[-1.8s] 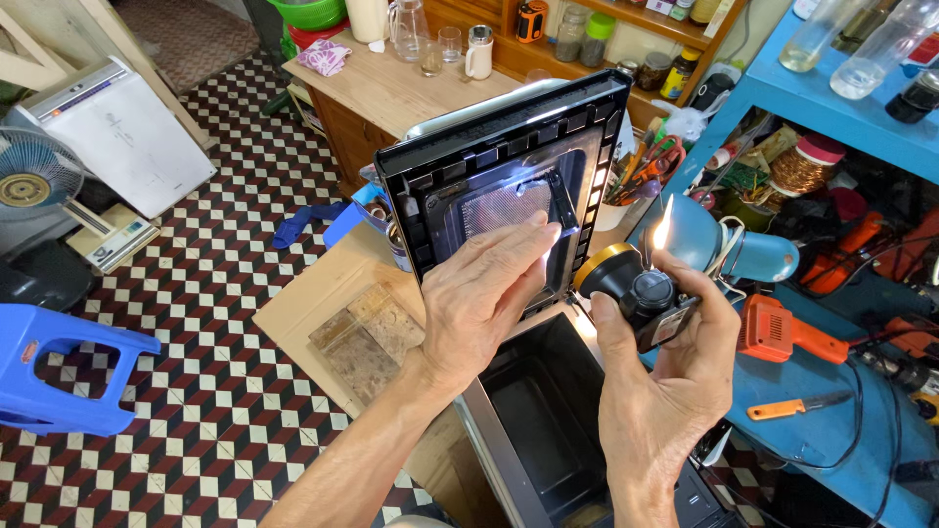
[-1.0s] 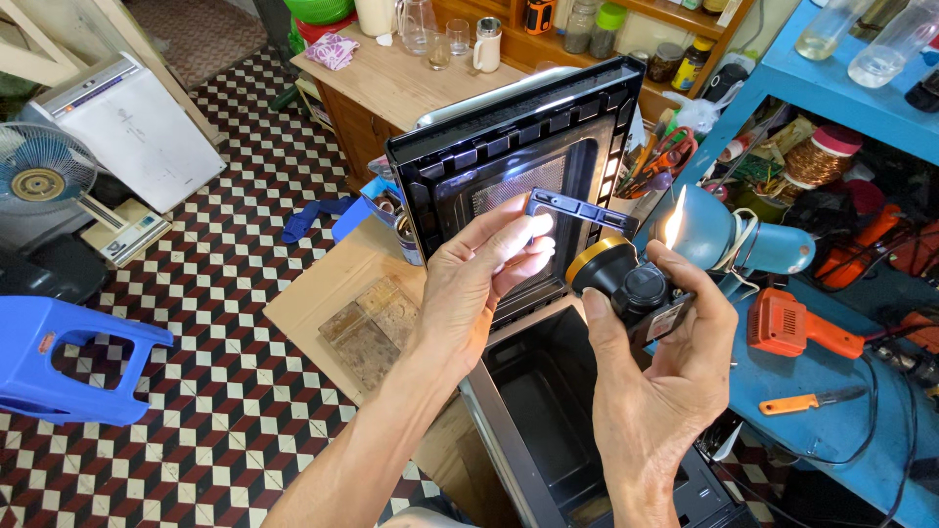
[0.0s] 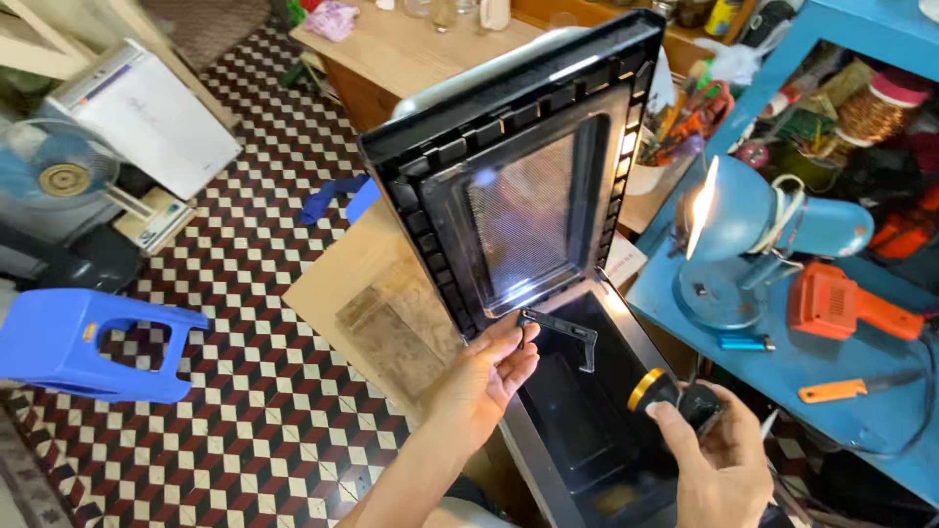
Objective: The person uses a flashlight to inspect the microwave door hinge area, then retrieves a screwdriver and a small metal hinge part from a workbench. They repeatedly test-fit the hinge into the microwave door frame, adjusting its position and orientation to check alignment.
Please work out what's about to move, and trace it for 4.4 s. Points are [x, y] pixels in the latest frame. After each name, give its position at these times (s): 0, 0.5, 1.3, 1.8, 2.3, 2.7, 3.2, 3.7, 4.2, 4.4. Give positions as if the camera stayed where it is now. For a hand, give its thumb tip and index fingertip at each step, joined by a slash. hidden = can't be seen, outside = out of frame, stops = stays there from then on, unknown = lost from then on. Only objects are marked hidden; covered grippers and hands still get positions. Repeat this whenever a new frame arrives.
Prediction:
black and gold flashlight: [672, 400] [626, 359] [651, 207] [635, 192] [665, 210] [662, 217] [596, 243] [605, 250] [591, 247] [585, 235]
black hooked door latch piece: [562, 327] [531, 201] [556, 103] [559, 105] [568, 95] [560, 90] [558, 117] [550, 114] [553, 106] [562, 115]
left hand: [513, 334]/[521, 318] [464, 234]/[475, 205] [505, 156]/[522, 139] [510, 152]/[523, 135] [519, 141]/[529, 130] [513, 146]/[526, 131] [517, 176]/[517, 154] [505, 175]/[503, 154] [498, 173]/[502, 145] [505, 182]/[511, 151]
right hand: [665, 408]/[698, 383] [621, 368]/[642, 333] [610, 223]/[703, 154] [592, 210]/[679, 145] [618, 222]/[716, 151] [620, 236]/[712, 171] [557, 264]/[640, 210] [562, 272]/[650, 216] [548, 270]/[634, 212] [538, 258]/[628, 195]

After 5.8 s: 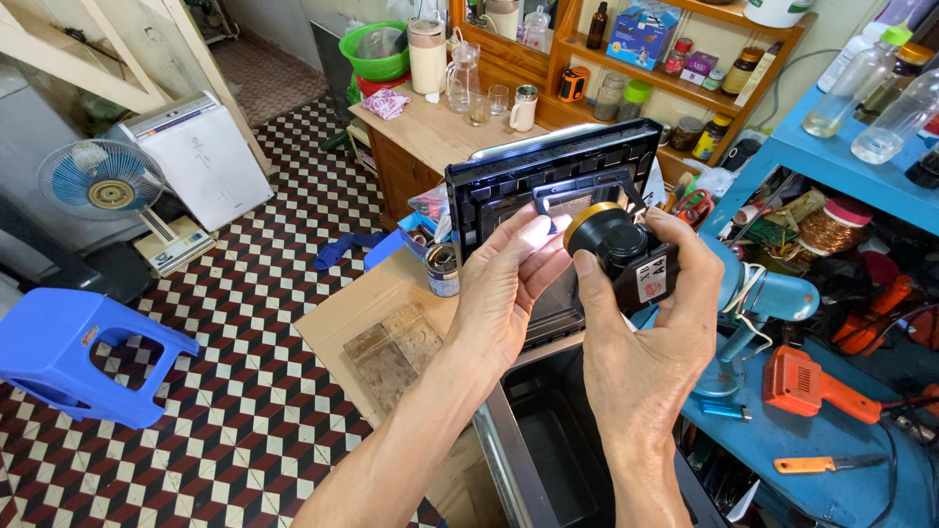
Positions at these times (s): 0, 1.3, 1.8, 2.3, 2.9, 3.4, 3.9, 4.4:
black and gold flashlight: [619, 251] [639, 255] [646, 257] [655, 260] [719, 401] outside outside outside
black hooked door latch piece: [582, 188] [577, 185] [570, 178] [571, 169] [627, 339] [672, 449] [569, 516] [650, 508]
left hand: [535, 223]/[543, 207] [536, 214]/[545, 207] [531, 210]/[541, 201] [536, 207]/[542, 194] [586, 351]/[595, 339] [644, 463]/[649, 449] [563, 497]/[565, 489] [638, 515]/[630, 486]
right hand: [584, 260]/[655, 219] [604, 261]/[672, 225] [611, 261]/[680, 229] [620, 266]/[689, 232] [695, 401]/[750, 389] outside outside/[922, 525] [916, 514]/outside

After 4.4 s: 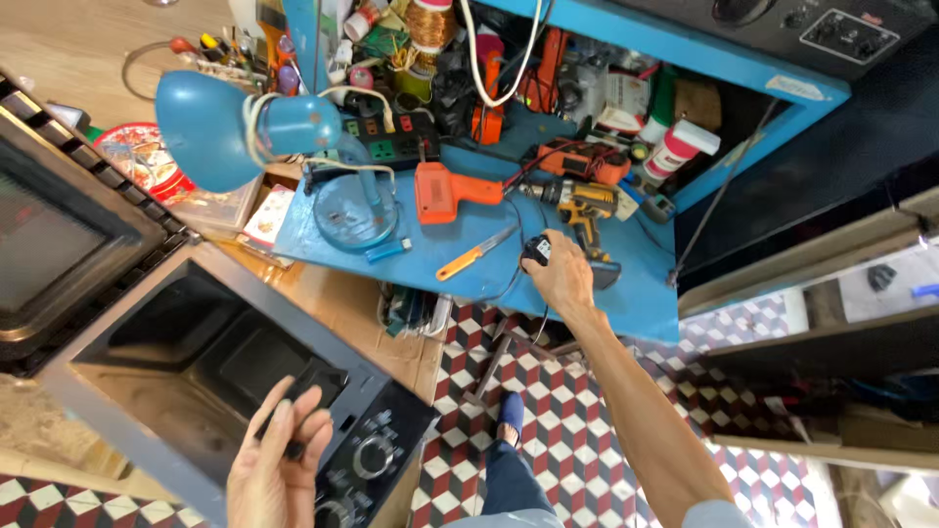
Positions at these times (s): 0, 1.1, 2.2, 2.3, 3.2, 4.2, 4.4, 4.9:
black and gold flashlight: [537, 251] [502, 246] stops
black hooked door latch piece: [301, 393] [457, 341] [520, 329] [515, 331] [449, 267] [423, 287] [428, 282] [433, 262]
white plastic jar of small parts: [668, 158] [668, 158] [678, 149] [680, 145] [506, 294] [465, 321] [465, 310] [456, 306]
pink jar lid: [682, 147] [682, 147] [682, 137] [685, 137] [539, 280] [493, 318] [542, 280] [627, 255]
small translucent white box: [697, 136] [707, 132] [654, 165] stops
left hand: [278, 412]/[281, 383] [453, 355]/[448, 343] [517, 338]/[511, 329] [520, 338]/[516, 330] [465, 288]/[472, 269] [417, 290]/[452, 285] [419, 287]/[451, 279] [426, 278]/[447, 267]
right hand: [521, 262]/[544, 235] [697, 135]/[689, 150] [687, 134]/[716, 136] [674, 125]/[725, 121] [543, 301]/[547, 248] [484, 347]/[485, 280] [552, 309]/[536, 255] [603, 241]/[635, 225]

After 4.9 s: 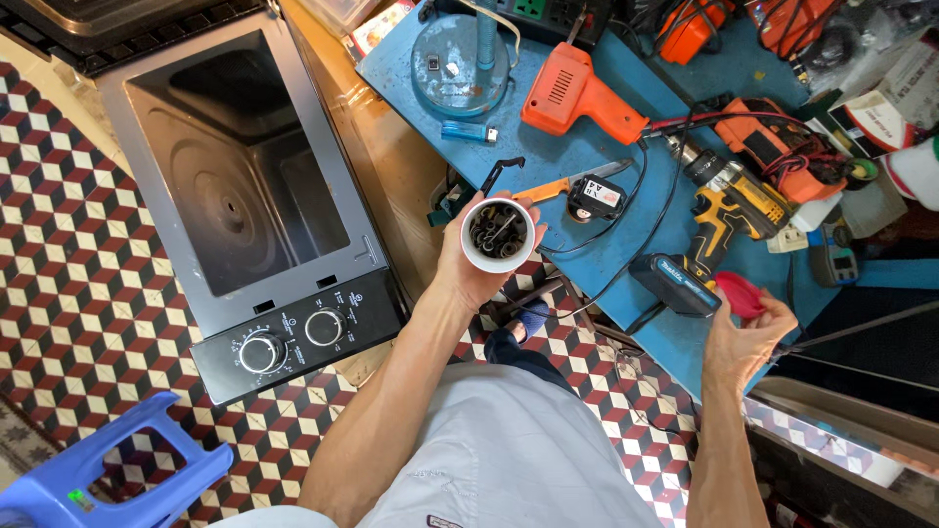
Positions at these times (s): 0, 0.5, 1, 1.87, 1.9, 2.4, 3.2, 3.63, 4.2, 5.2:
black hooked door latch piece: [496, 173] [483, 167] [460, 177] [465, 185] [466, 180] [485, 156] [474, 281] [426, 357] hidden hidden
white plastic jar of small parts: [497, 235] [512, 243] [471, 244] [478, 240] [484, 237] [550, 197] [527, 139] stops
left hand: [481, 187]/[507, 188] [469, 188]/[505, 191] [445, 199]/[476, 197] [449, 201]/[484, 198] [452, 197]/[489, 195] [483, 160]/[519, 167] [476, 292]/[465, 269] [423, 363]/[421, 350] [423, 341]/[433, 341] [441, 346]/[434, 355]
right hand: [718, 265]/[777, 272] [730, 287]/[755, 281] [610, 270]/[605, 261] [584, 214]/[617, 162] [583, 211]/[618, 155] [523, 230]/[569, 158] [548, 261]/[545, 254] [431, 241]/[426, 235] [456, 212]/[441, 224] [441, 215]/[430, 220]

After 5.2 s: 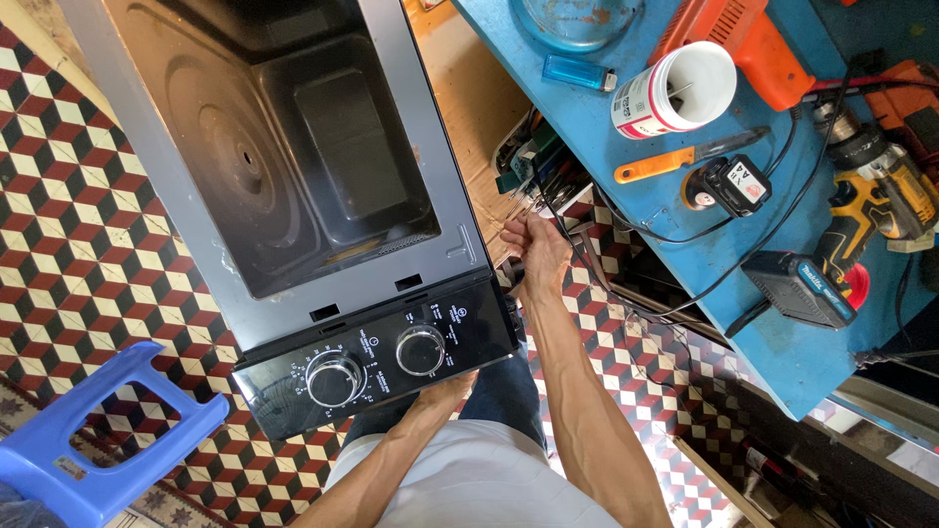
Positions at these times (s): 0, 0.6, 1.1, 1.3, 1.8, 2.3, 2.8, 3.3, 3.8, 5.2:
white basket of hand tools: [540, 164] [540, 164] [538, 180] stops
black power cable: [646, 232] [646, 232] [646, 232] [646, 232] [646, 232] [627, 241] [704, 353] [731, 330] stops
left hand: [510, 341]/[493, 344] [495, 332]/[487, 303] [506, 332]/[506, 334] [511, 333]/[499, 332] [519, 326]/[524, 318] [518, 326]/[528, 323] [521, 316]/[524, 321] [502, 323]/[516, 330] [502, 328]/[509, 343] [489, 331]/[505, 348]
right hand: [532, 187]/[511, 191] [541, 186]/[535, 186] [543, 208]/[532, 200] [549, 216]/[531, 227] [555, 253]/[589, 200] [627, 204]/[603, 197] [688, 329]/[674, 343] [608, 328]/[613, 315] [553, 225]/[557, 214] [557, 206]/[561, 204]

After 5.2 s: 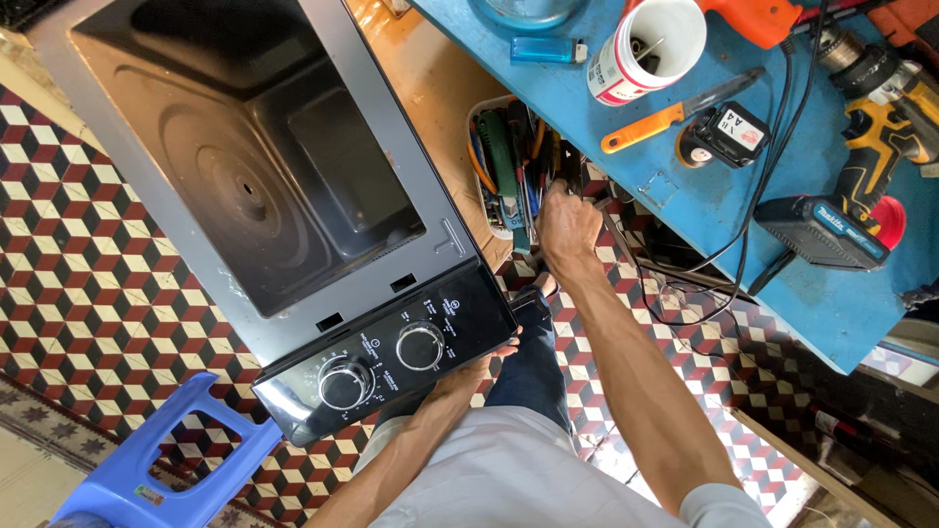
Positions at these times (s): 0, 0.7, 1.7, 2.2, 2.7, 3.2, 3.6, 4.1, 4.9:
black hooked door latch piece: [522, 301] [563, 284] [556, 225] [614, 233] [648, 217] [630, 175] [605, 153] [644, 158] hidden
dark metal tweezers: [558, 176] [569, 181] [582, 251] [613, 192] [764, 90] [667, 61] [514, 135] [365, 206] hidden
silver metal tweezers: hidden hidden [568, 178] [624, 181] [596, 198] [571, 146] [601, 139] [642, 129] outside
left hand: [499, 321]/[518, 335] [553, 279]/[566, 258] [581, 188]/[574, 186] [630, 216]/[611, 199] [627, 219]/[632, 219] [609, 172]/[612, 180] [535, 173]/[549, 145] [666, 134]/[662, 139] [664, 105]/[592, 31]
right hand: [550, 186]/[555, 183] [577, 195]/[582, 205] [604, 283]/[602, 272] [697, 202]/[686, 192] [858, 153]/[819, 117] [782, 120]/[773, 53] [367, 189]/[328, 161] [674, 184]/[678, 115] outside

